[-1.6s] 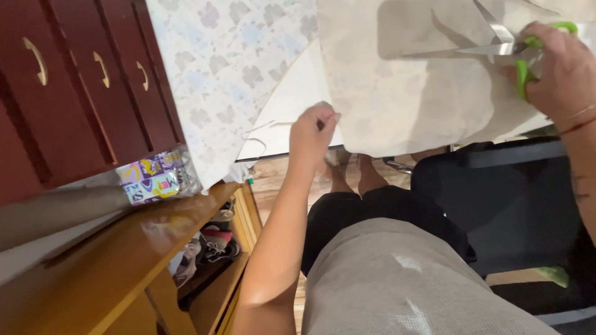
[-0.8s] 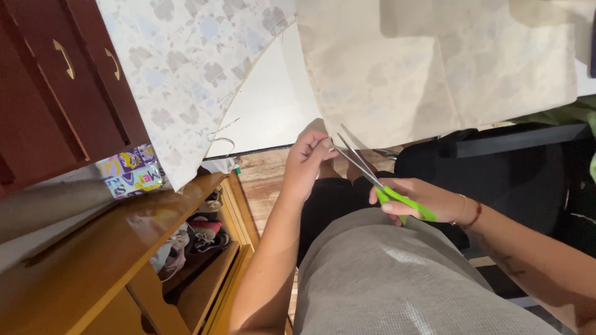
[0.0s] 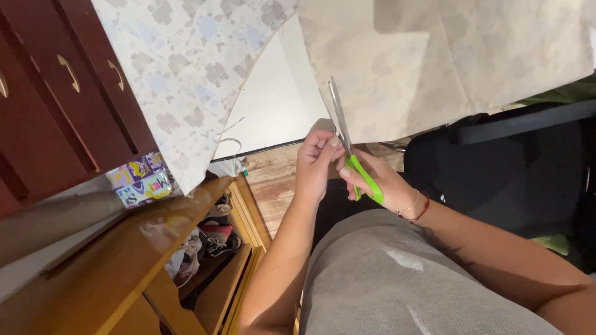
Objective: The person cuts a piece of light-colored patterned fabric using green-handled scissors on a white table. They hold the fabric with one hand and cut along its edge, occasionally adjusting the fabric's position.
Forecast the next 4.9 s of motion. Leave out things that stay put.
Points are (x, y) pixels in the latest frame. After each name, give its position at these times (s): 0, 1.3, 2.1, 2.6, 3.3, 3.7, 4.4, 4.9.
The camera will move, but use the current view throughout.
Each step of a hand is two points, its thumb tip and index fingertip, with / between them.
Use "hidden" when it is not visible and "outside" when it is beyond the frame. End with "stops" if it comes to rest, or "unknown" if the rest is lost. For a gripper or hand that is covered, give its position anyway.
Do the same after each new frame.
green-handled scissors: (349, 154) (347, 144) (340, 128) (344, 133) outside outside outside outside
beige fabric with faint pattern: (414, 61) (417, 56) (414, 47) (416, 44) outside outside outside outside
left hand: (336, 141)/(336, 142) (333, 144)/(335, 143) (327, 144)/(330, 140) (324, 143)/(328, 141) (265, 71)/(257, 49) (280, 7)/outside outside outside
right hand: (338, 169)/(340, 172) (335, 160)/(343, 168) (328, 142)/(337, 152) (335, 144)/(338, 158) outside outside unknown

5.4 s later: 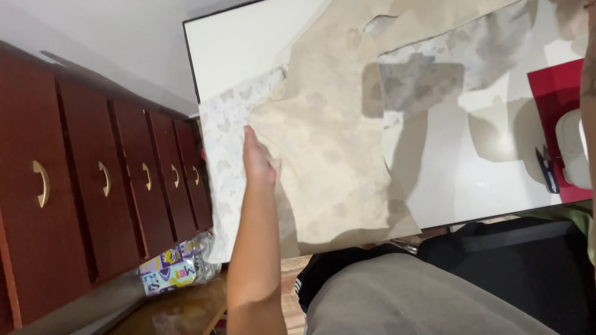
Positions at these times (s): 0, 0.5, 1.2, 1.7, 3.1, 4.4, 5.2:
green-handled scissors: (407, 106) (389, 112) (420, 144) (424, 250) (399, 317) outside outside
beige fabric with faint pattern: (335, 116) (338, 140) (391, 184) (391, 197) (392, 206) (397, 239) (390, 247)
left hand: (247, 125)/(259, 122) (296, 187)/(285, 177) (345, 252)/(350, 254) (357, 254)/(354, 257) (345, 262)/(349, 248) (353, 287)/(389, 299) (382, 317)/(385, 317)
right hand: (482, 62)/(489, 36) (380, 135)/(396, 119) (421, 155)/(420, 141) (426, 274)/(417, 254) outside/(396, 329) outside outside

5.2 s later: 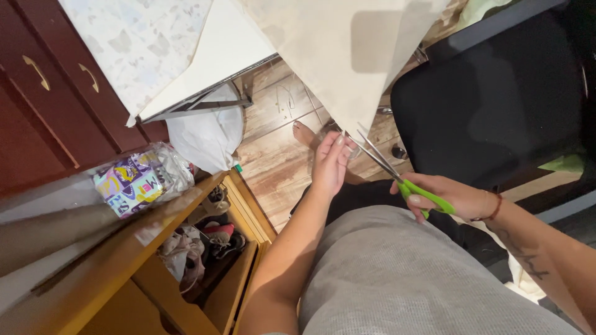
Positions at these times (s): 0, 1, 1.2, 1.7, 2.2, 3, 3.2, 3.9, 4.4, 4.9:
green-handled scissors: (400, 181) (366, 152) (367, 151) (355, 137) (356, 140) (341, 126) (340, 126) (329, 115) (311, 97) (304, 93)
beige fabric with faint pattern: (340, 47) (343, 42) (342, 41) (346, 34) (344, 31) (343, 20) (342, 18) (338, 14) (337, 7) outside
thin fabric strip: hidden (347, 135) (347, 133) (344, 133) (338, 132) (334, 131) (333, 133) (334, 141) (335, 144) (337, 147)
left hand: (343, 140)/(346, 139) (349, 140)/(354, 145) (349, 140)/(353, 147) (348, 143)/(349, 147) (344, 143)/(346, 149) (343, 146)/(345, 151) (342, 146)/(345, 151) (348, 149)/(348, 155) (341, 152)/(343, 157) (340, 152)/(342, 156)
right hand: (408, 198)/(390, 195) (362, 170)/(362, 166) (361, 169)/(364, 167) (347, 155)/(349, 149) (352, 157)/(352, 156) (335, 144)/(338, 143) (333, 144)/(335, 142) (325, 132)/(330, 135) (308, 113)/(312, 118) (298, 110)/(303, 115)

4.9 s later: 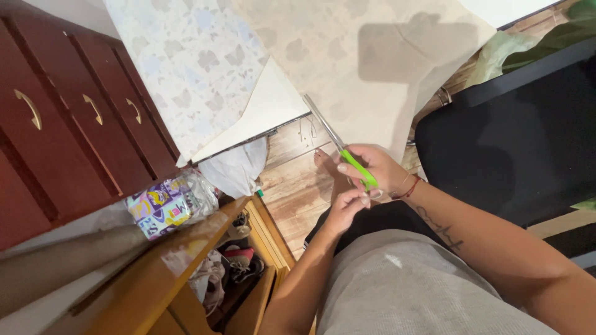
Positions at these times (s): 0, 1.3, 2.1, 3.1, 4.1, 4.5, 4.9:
green-handled scissors: (343, 151) (326, 128) (315, 111) (303, 97) (306, 101) (293, 87) (290, 89)
beige fabric with faint pattern: (363, 61) (355, 50) (350, 47) (348, 41) outside outside outside
thin fabric strip: (367, 192) (358, 186) (354, 182) (352, 177) (295, 103) (285, 91) (279, 91)
left hand: (370, 197)/(371, 200) (371, 198)/(370, 206) (369, 199)/(366, 204) (369, 197)/(366, 203) (281, 71)/(282, 75) (277, 68)/(283, 83) (273, 66)/(279, 82)
right hand: (338, 166)/(340, 169) (318, 142)/(328, 150) (307, 126)/(316, 133) (294, 110)/(303, 117) (299, 114)/(305, 119) (284, 98)/(290, 106) (277, 98)/(286, 109)

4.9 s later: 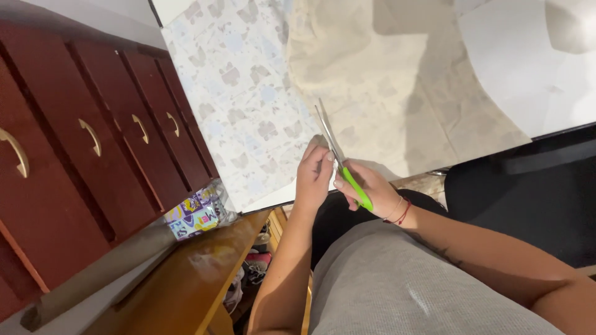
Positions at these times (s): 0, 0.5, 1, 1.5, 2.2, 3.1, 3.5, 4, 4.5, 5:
green-handled scissors: (343, 167) (342, 168) (335, 160) (328, 144) (326, 147) (445, 37) outside outside (486, 2) (445, 47)
beige fabric with faint pattern: (382, 84) (383, 87) (382, 85) (382, 81) (382, 78) (395, 18) outside outside outside (413, 20)
thin fabric strip: (333, 173) (333, 175) (331, 171) (328, 175) (326, 176) hidden hidden hidden hidden (297, 132)
left hand: (331, 150)/(334, 163) (332, 158)/(334, 170) (329, 161)/(331, 171) (329, 165)/(334, 170) (319, 165)/(330, 168) outside outside outside outside (343, 68)/(330, 60)
right hand: (332, 181)/(335, 181) (332, 183)/(333, 180) (325, 172)/(328, 170) (318, 160)/(317, 152) (316, 158)/(315, 159) (440, 55)/(458, 28) outside outside (493, 12)/outside (441, 76)/(441, 39)

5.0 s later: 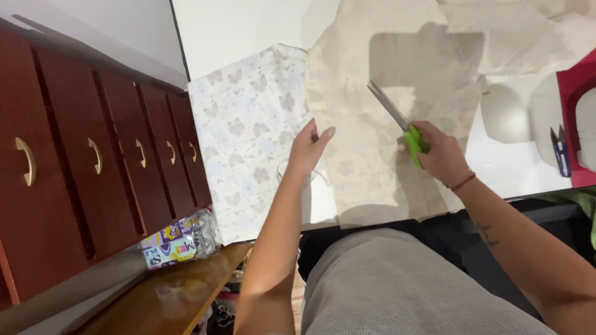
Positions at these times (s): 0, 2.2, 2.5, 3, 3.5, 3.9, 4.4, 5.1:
green-handled scissors: (409, 131) outside (405, 193) (376, 233) (369, 257) (362, 258) (337, 228) (334, 233)
beige fabric with faint pattern: (386, 107) (409, 84) (396, 96) (388, 152) (383, 162) (378, 165) stops
left hand: (329, 134)/(320, 125) (322, 178)/(318, 184) (330, 184)/(325, 170) (333, 196)/(329, 185) (335, 208)/(329, 208) (325, 208)/(325, 207) (331, 216)/(330, 216) (327, 217)/(326, 219)
right hand: (405, 153)/(406, 125) outside (402, 214)/(403, 190) (378, 244)/(374, 251) (371, 268)/(367, 277) (368, 270)/(362, 277) (332, 242)/(328, 240) (325, 249)/(323, 240)

